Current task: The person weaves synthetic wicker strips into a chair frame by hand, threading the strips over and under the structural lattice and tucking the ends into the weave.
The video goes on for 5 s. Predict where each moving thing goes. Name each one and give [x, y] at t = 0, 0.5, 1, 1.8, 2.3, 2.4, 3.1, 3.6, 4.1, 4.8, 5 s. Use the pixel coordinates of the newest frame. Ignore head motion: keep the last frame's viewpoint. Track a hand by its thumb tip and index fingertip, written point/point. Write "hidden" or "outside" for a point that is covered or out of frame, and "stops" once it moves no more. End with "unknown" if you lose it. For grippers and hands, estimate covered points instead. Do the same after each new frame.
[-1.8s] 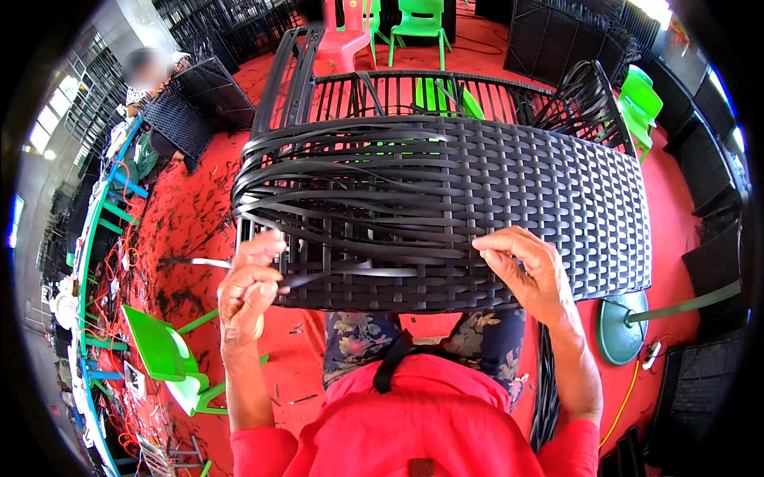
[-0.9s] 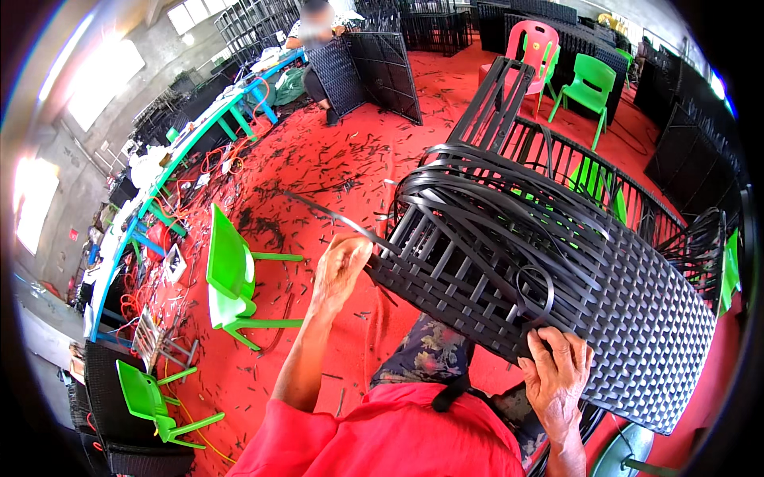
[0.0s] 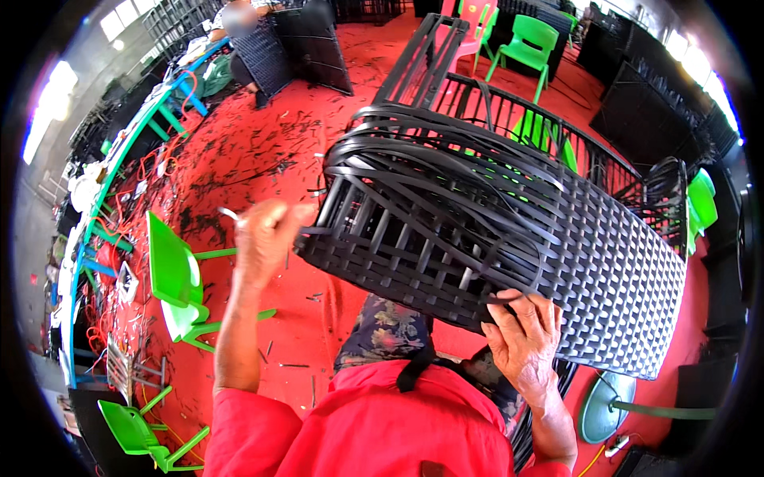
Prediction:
black wicker strip: [307, 230] [258, 239] hidden hidden hidden hidden hidden hidden hidden hidden hidden
black wicker strip: hidden hidden hidden hidden hidden hidden hidden hidden [432, 308] [418, 282] [492, 298]
left hand: [299, 203]/[276, 221] [209, 224]/[203, 232] [440, 315]/[458, 291] [422, 293]/[442, 273] [394, 263]/[402, 250] [397, 262]/[403, 253] [377, 288]/[372, 254] [464, 291]/[481, 271] [392, 285]/[406, 276] [363, 332]/[370, 305] [457, 386]/[484, 376]
right hand: [487, 322]/[494, 301] [483, 326]/[491, 295] [469, 364]/[475, 339] [472, 355]/[478, 331] [440, 324]/[456, 279] [437, 320]/[453, 276] [444, 328]/[449, 297] [443, 371]/[441, 356] [465, 325]/[477, 294] [427, 354]/[426, 314] [529, 331]/[509, 297]

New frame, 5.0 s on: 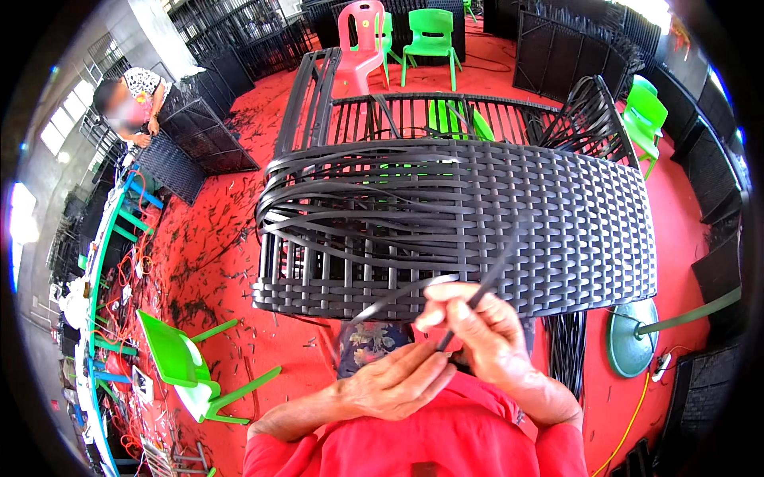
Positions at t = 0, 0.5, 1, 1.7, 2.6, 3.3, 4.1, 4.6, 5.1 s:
black wicker strip: [418, 286] [458, 338] [414, 352] [398, 348] [397, 342] [422, 337] [295, 267] [311, 245] [280, 250]
left hand: [427, 376]/[445, 359] [395, 289]/[399, 273] [403, 274]/[407, 255] [366, 275]/[366, 271] [354, 262]/[351, 254] [328, 267]/[331, 248] [271, 266]/[278, 262] [298, 265]/[306, 246] [257, 246]/[259, 245]
right hand: [457, 303]/[428, 280] [518, 269]/[517, 278] [454, 263]/[467, 268] [396, 272]/[400, 273] [388, 259]/[392, 255] [362, 258]/[376, 258] [309, 261]/[321, 259] [326, 255]/[344, 252] [317, 254]/[321, 247]

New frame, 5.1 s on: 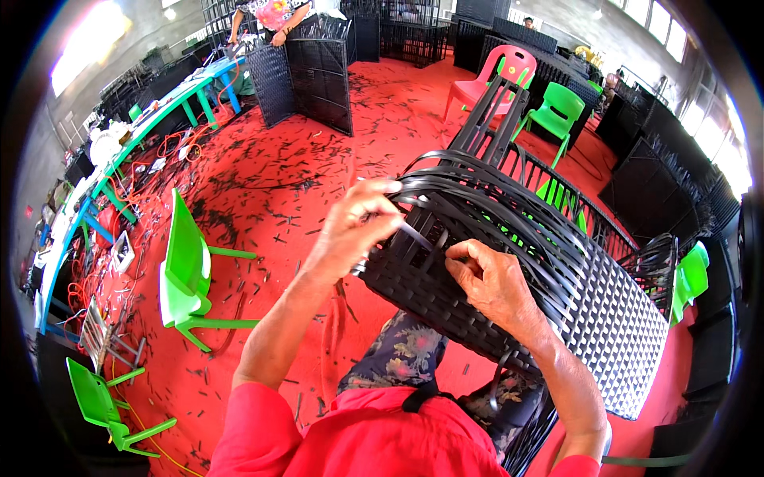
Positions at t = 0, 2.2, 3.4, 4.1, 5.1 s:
black wicker strip: [417, 236] [331, 235] [368, 258] [516, 326] [516, 324]
left hand: [397, 219]/[397, 220] [256, 205]/[273, 214] [375, 225]/[373, 219] [491, 312]/[499, 309] [496, 300]/[509, 294]
right hand: [450, 261]/[453, 256] [510, 360]/[516, 354] [523, 358]/[534, 342] [524, 338]/[533, 341] [523, 339]/[532, 341]

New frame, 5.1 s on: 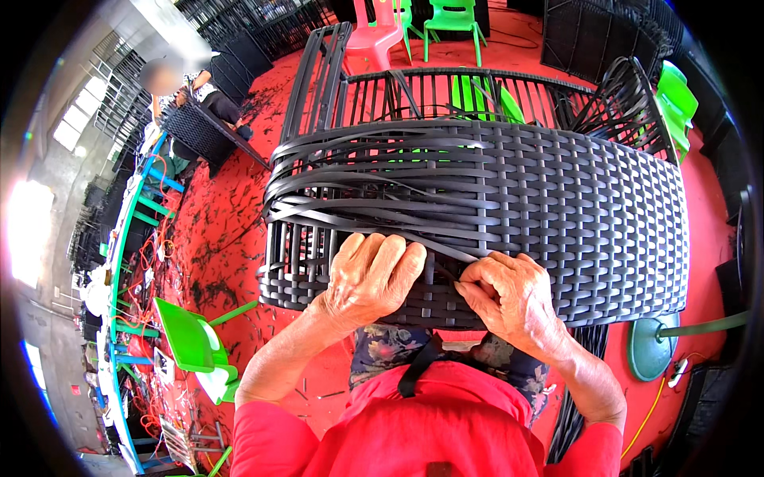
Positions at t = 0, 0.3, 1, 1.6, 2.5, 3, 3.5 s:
black wicker strip: [443, 273] [422, 286] [428, 276] [399, 264] [316, 268] [275, 261] [268, 260]
left hand: [406, 258]/[411, 246] [375, 288]/[387, 267] [394, 261]/[400, 242] [387, 269]/[383, 260] [310, 262]/[308, 244] [271, 247]/[267, 239] [247, 234]/[238, 260]
right hand: [464, 284]/[475, 283] [465, 289]/[472, 282] [458, 288]/[465, 286] [415, 274]/[408, 248] [416, 303]/[399, 280] [395, 307]/[393, 265] [402, 311]/[399, 280]

